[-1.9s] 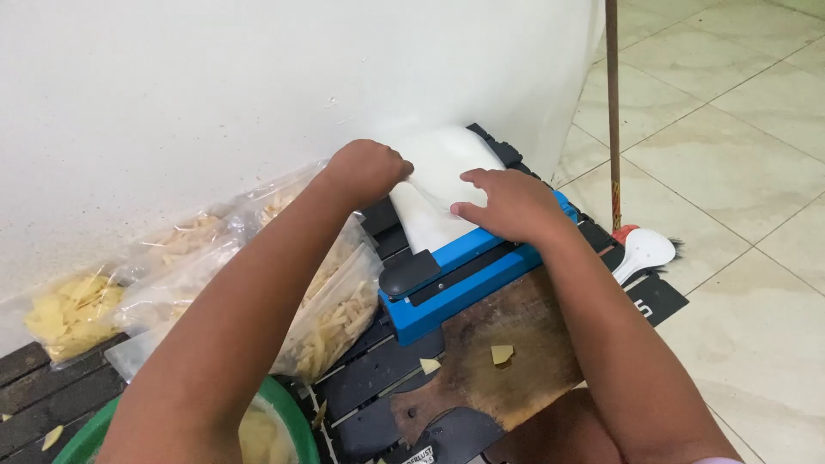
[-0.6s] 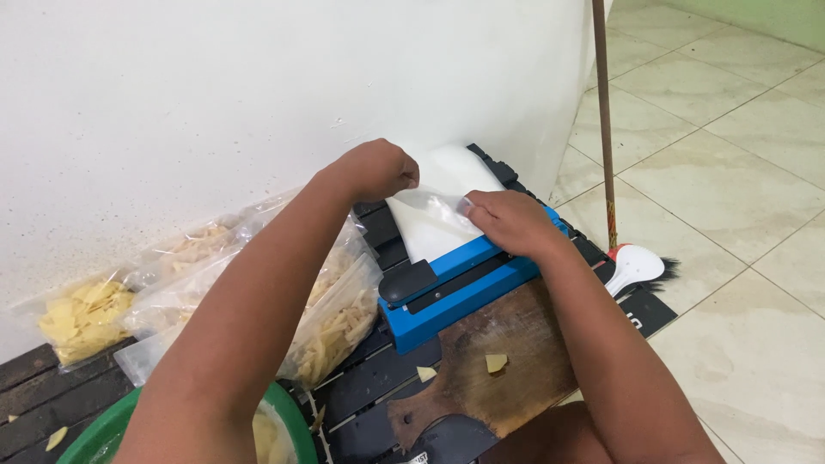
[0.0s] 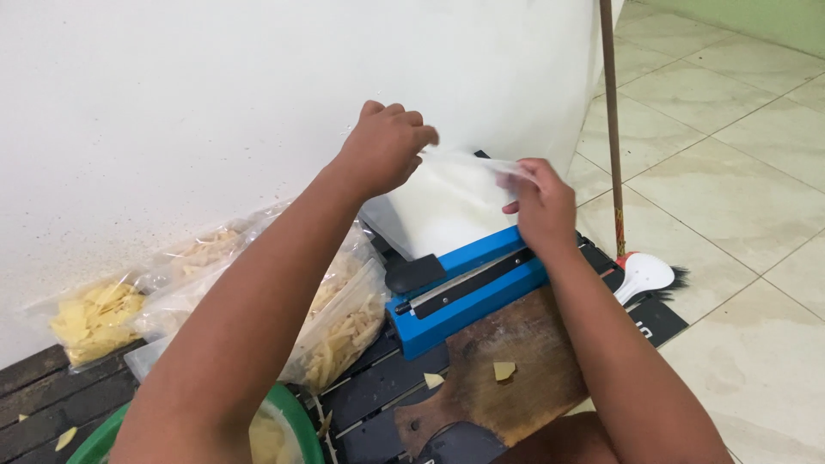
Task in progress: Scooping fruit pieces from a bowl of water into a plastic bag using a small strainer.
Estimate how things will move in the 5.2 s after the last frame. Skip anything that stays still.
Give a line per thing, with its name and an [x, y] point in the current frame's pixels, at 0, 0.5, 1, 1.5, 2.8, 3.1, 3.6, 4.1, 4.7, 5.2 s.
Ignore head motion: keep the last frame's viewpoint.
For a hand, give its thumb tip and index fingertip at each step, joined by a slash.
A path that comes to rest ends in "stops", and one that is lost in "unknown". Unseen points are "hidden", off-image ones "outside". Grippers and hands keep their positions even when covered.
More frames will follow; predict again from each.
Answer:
clear empty plastic bag: [462, 187] [492, 112] [476, 98] outside hidden outside [316, 427] outside outside outside
left hand: [413, 160]/[426, 145] [388, 48]/[397, 45] outside/[281, 11] outside unknown
right hand: [518, 175]/[509, 170] [574, 146]/[557, 143] [551, 179]/[638, 103] unknown

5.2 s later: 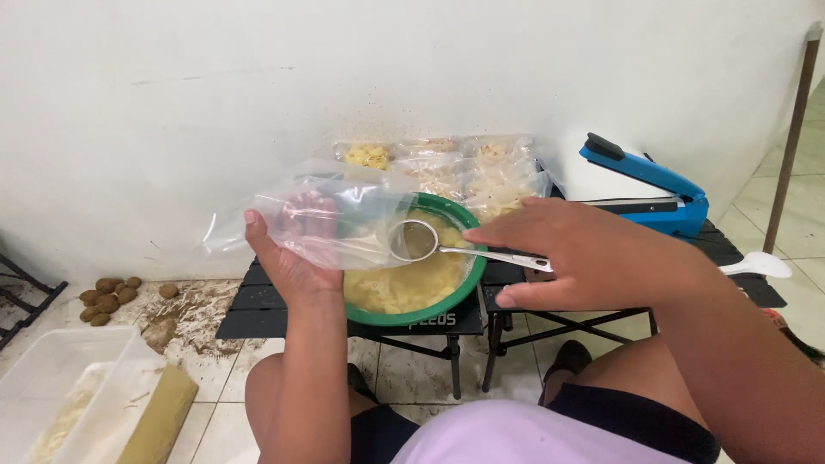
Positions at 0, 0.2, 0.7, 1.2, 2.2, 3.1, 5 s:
clear empty plastic bag: [320, 222] [352, 224] [346, 228] [353, 219] [409, 232] [381, 246] [289, 225]
left hand: [254, 211]/[284, 199] [287, 209]/[312, 193] [273, 217]/[305, 206] [239, 256]/[285, 193] [375, 245]/[354, 208] [324, 234]/[352, 217] [247, 232]/[246, 220]
right hand: [505, 299]/[467, 237] [454, 276]/[421, 247] [410, 309]/[412, 265] [409, 280]/[389, 254] [357, 247]/[347, 199] [431, 300]/[436, 303] unknown

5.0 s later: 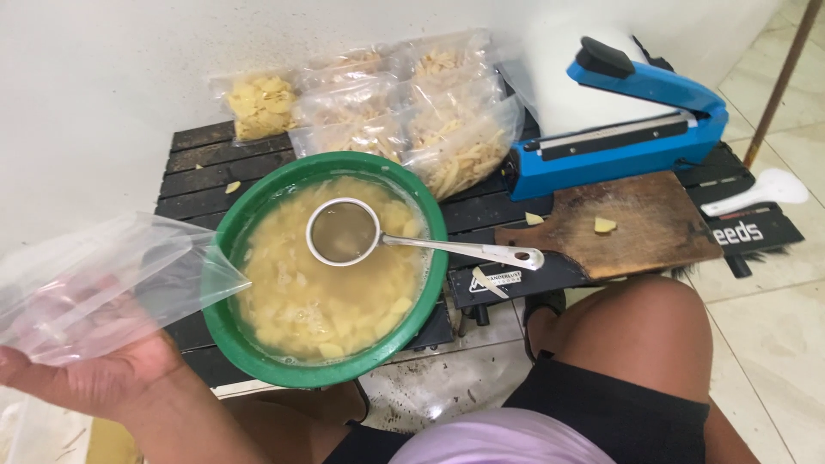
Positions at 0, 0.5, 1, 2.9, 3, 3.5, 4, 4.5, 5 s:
clear empty plastic bag: [110, 284] [94, 311] [101, 299] [202, 277] [185, 284] [227, 292] [212, 313] [172, 328] [208, 309]
left hand: [0, 346]/[19, 299] outside/[13, 313] outside/[26, 306] [108, 329]/[180, 243] [86, 343]/[164, 246] [153, 332]/[216, 246] [129, 355]/[189, 262] [108, 332]/[163, 283] [59, 374]/[149, 286]

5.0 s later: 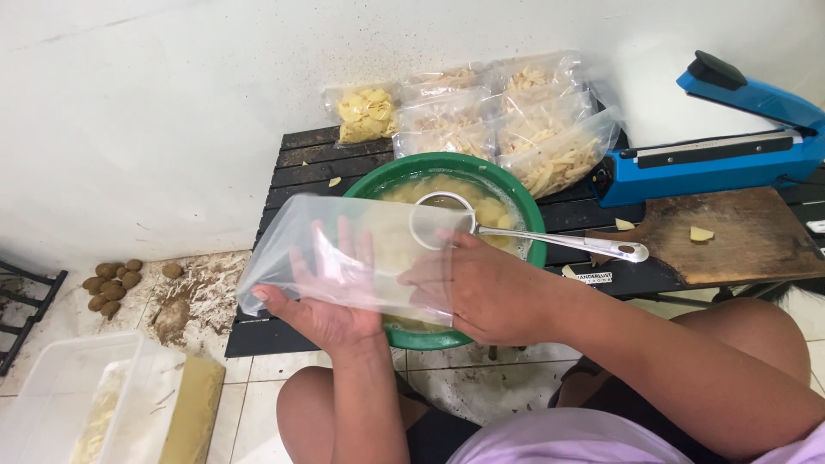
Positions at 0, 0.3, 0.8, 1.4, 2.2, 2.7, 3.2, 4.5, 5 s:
clear empty plastic bag: [355, 260] [371, 251] [375, 235] [347, 264] [370, 272] [382, 273] [401, 273] [330, 263] [371, 252]
left hand: [255, 292]/[292, 245] [240, 288]/[282, 234] [232, 288]/[240, 235] [274, 305]/[313, 224] [283, 291]/[320, 225] [305, 306]/[337, 225] [317, 294]/[343, 227] [278, 260]/[300, 228] [333, 248]/[334, 232]
right hand: [433, 314]/[416, 293] [445, 316]/[425, 297] [464, 296]/[449, 282] [422, 314]/[410, 295] [400, 342]/[392, 334] [377, 305]/[374, 307] [380, 319]/[332, 279] [412, 332]/[396, 317] [371, 281]/[337, 269]

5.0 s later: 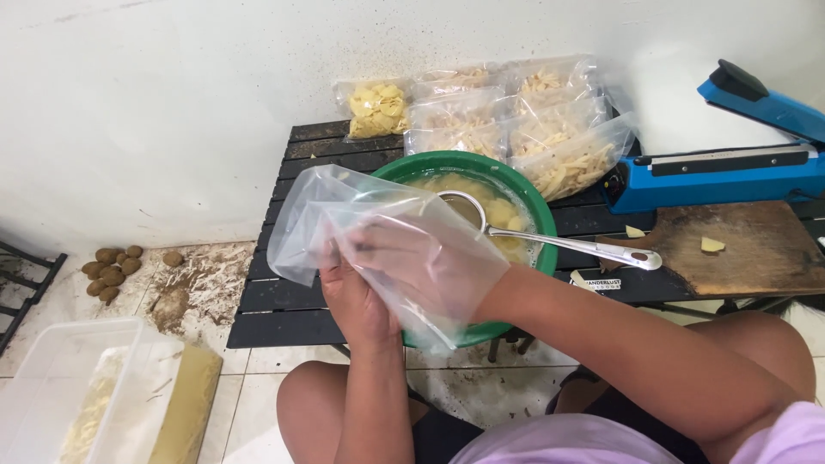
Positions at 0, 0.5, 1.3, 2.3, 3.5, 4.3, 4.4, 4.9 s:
clear empty plastic bag: [384, 247] [387, 232] [355, 257] [349, 236] [406, 256] [356, 267] [345, 271] [328, 255]
left hand: [345, 242]/[346, 226] [354, 240]/[348, 220] [297, 257]/[324, 222] [265, 274]/[293, 241] [321, 262]/[371, 224] [302, 283]/[333, 233] [288, 288]/[322, 238] [274, 271]/[298, 248]
right hand: [385, 277]/[350, 263] [339, 239]/[311, 200] [363, 306]/[330, 299] [424, 299]/[428, 295] [386, 240]/[317, 224] [310, 306]/[335, 226] [344, 319]/[327, 264] [413, 311]/[403, 300]

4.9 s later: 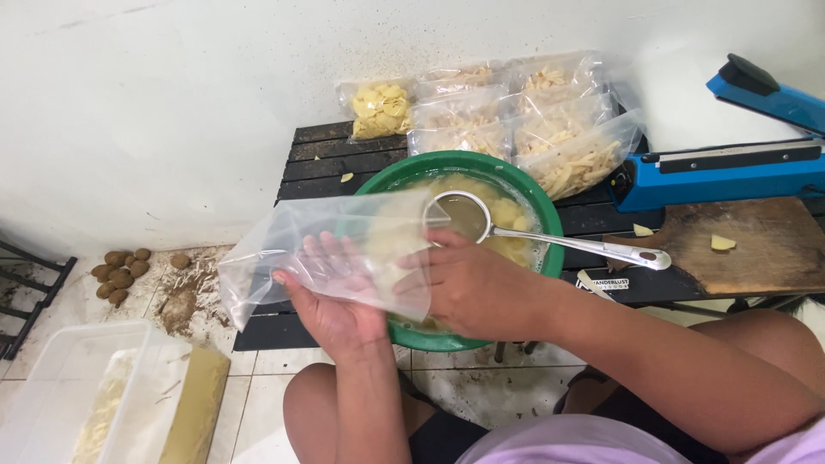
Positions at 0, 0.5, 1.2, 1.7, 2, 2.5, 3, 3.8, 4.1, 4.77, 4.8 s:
clear empty plastic bag: [329, 258] [330, 256] [298, 258] [282, 264] [286, 265] stops
small metal strainer: [489, 229] [489, 229] [489, 227] [489, 225] [483, 266] [472, 265] [482, 270] [489, 269] [494, 261] stops
scoop of yellow fruit pieces: hidden hidden hidden hidden hidden hidden hidden [445, 263] [458, 255] [457, 244] [457, 243]
left hand: [276, 275]/[299, 251] [266, 277]/[298, 244] [245, 296]/[264, 265] [233, 304]/[247, 273] [236, 303]/[248, 270] [242, 299]/[257, 269] stops
right hand: [414, 314]/[405, 303] [437, 305]/[442, 298] [591, 265]/[590, 238] [606, 263]/[587, 240] [604, 302]/[579, 281] [600, 286]/[587, 278] [621, 289]/[605, 280] [629, 285]/[627, 277] [643, 278]/[643, 272] [634, 268]/[633, 267] [632, 270]/[630, 268]

